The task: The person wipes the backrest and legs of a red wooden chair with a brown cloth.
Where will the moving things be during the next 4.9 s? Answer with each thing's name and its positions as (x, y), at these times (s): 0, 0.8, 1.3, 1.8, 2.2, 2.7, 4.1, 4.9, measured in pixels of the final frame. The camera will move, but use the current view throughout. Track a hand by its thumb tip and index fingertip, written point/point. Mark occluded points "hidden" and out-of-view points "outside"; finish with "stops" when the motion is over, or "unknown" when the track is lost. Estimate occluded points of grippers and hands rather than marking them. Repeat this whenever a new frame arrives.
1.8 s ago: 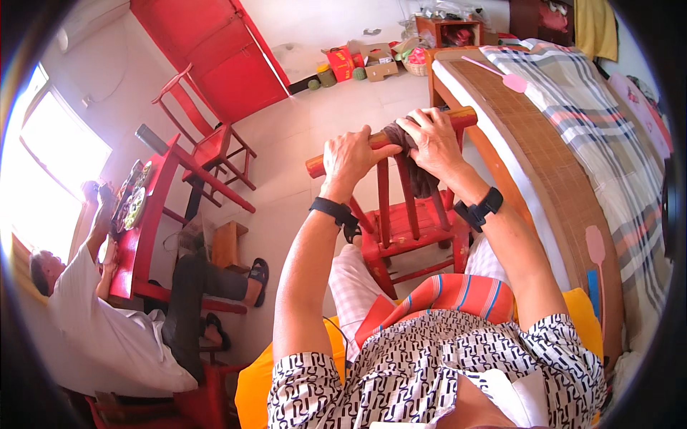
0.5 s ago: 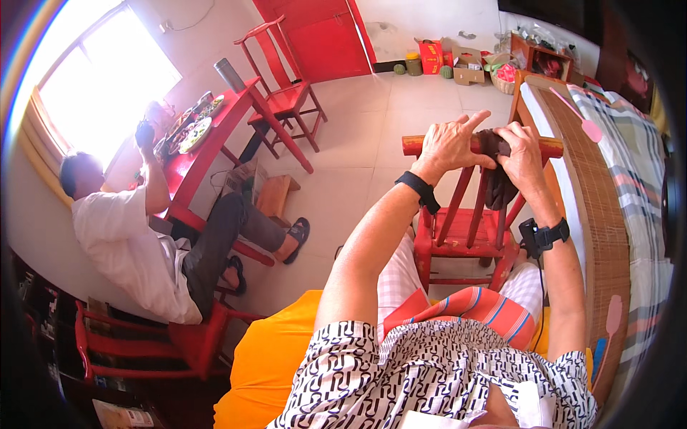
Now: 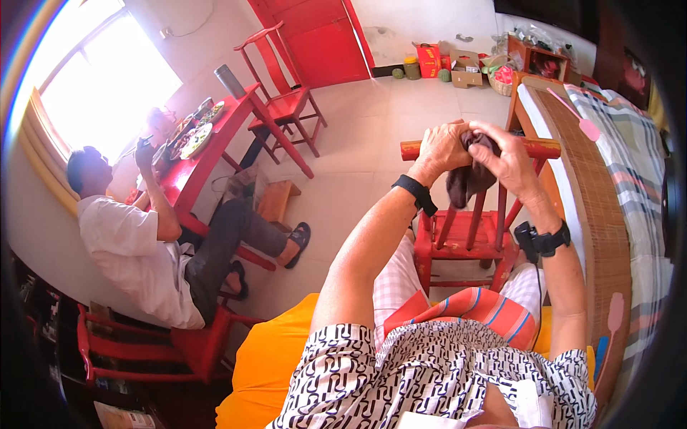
brown cloth: (470, 174) (500, 171) (486, 161) (487, 159) (485, 158) (469, 153) (442, 150) (493, 154)
left hand: (476, 154)/(478, 131) (488, 153)/(495, 130) (479, 135)/(471, 131) (482, 133)/(474, 129) (480, 133)/(471, 130) (458, 132)/(450, 122) (434, 126)/(426, 115) (485, 134)/(474, 125)
right hand: (471, 148)/(474, 128) (540, 141)/(544, 148) (522, 142)/(534, 158) (526, 141)/(536, 153) (525, 140)/(534, 152) (520, 138)/(529, 150) (520, 142)/(528, 157) (522, 138)/(531, 151)

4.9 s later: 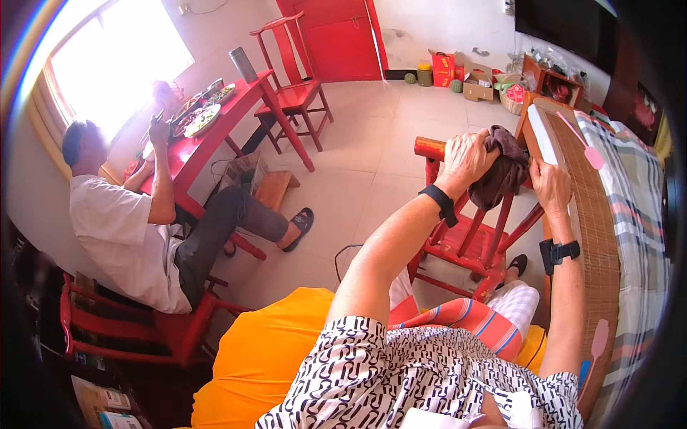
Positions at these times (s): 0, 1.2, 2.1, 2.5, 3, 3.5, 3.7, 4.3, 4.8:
brown cloth: (501, 168) (474, 159) (429, 189) (428, 190) (424, 232) (421, 246) (434, 252) (490, 198) (465, 271)
small red wooden chair with worn top rail: (470, 234) (465, 228) (486, 223) (489, 229) (494, 234) (494, 234) (496, 235) (497, 245) (490, 231)
left hand: (496, 148)/(485, 138) (462, 133)/(453, 126) (424, 181)/(416, 156) (435, 177)/(434, 161) (433, 220)/(429, 211) (427, 229)/(420, 225) (439, 228)/(438, 222) (497, 226)/(503, 210) (459, 282)/(468, 275)

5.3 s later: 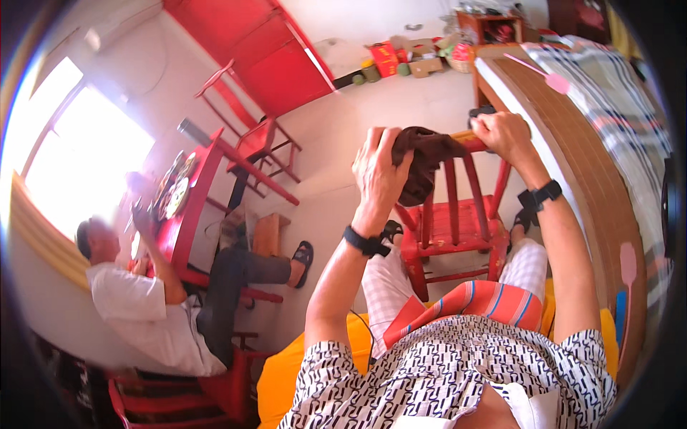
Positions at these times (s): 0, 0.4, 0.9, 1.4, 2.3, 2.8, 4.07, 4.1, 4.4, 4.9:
brown cloth: (421, 159) (458, 146) (460, 144) (447, 143) (519, 141) (504, 149) (496, 234) (492, 234) (489, 240) (439, 259)
small red wooden chair with worn top rail: (449, 217) (446, 220) (446, 217) (450, 216) (466, 208) (454, 210) (449, 219) (445, 219) (447, 210) (458, 210)
left hand: (408, 151)/(399, 134) (451, 123)/(440, 112) (458, 110)/(446, 106) (451, 104)/(442, 89) (455, 116)/(442, 129) (448, 111)/(433, 125) (451, 108)/(437, 119) (451, 108)/(437, 118) (454, 106)/(439, 118) (452, 114)/(438, 126)
right hand: (474, 120)/(484, 129) (476, 117)/(486, 125) (479, 115)/(487, 122) (441, 156)/(449, 118) (523, 141)/(523, 139) (500, 167)/(509, 152) (490, 242)/(499, 225) (488, 243)/(499, 226) (485, 243)/(497, 226) (438, 270)/(446, 257)

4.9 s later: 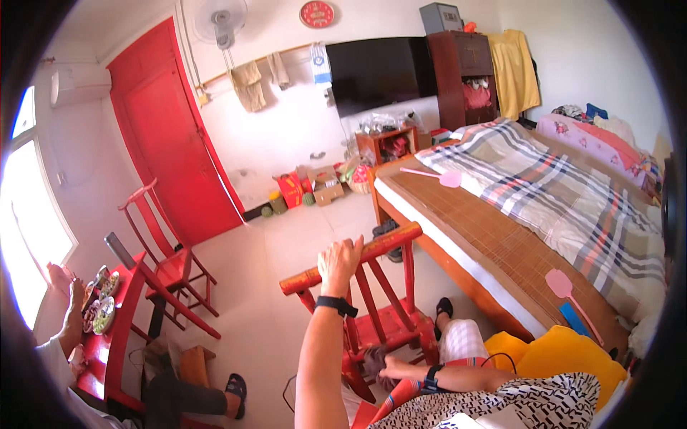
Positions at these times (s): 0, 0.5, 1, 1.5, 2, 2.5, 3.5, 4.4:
brown cloth: (376, 365) (384, 348) (396, 330) (399, 249) (389, 243) (390, 242) (388, 241) (378, 245)
small red wooden chair with worn top rail: (381, 316) (379, 319) (373, 323) (379, 325) (379, 325) (373, 329) (375, 327) (379, 321)
left hand: (360, 239)/(349, 251) (361, 243)/(350, 256) (363, 241)/(351, 253) (362, 243)/(351, 256) (365, 244)/(353, 259) (366, 242)/(354, 259) (366, 240)/(353, 256) (344, 289)/(324, 273)
right hand: (378, 374)/(381, 361) (383, 347)/(386, 336) (398, 327)/(398, 317) (402, 248)/(405, 220) (385, 232)/(392, 219) (388, 232)/(392, 219) (387, 230)/(392, 214) (375, 240)/(383, 230)

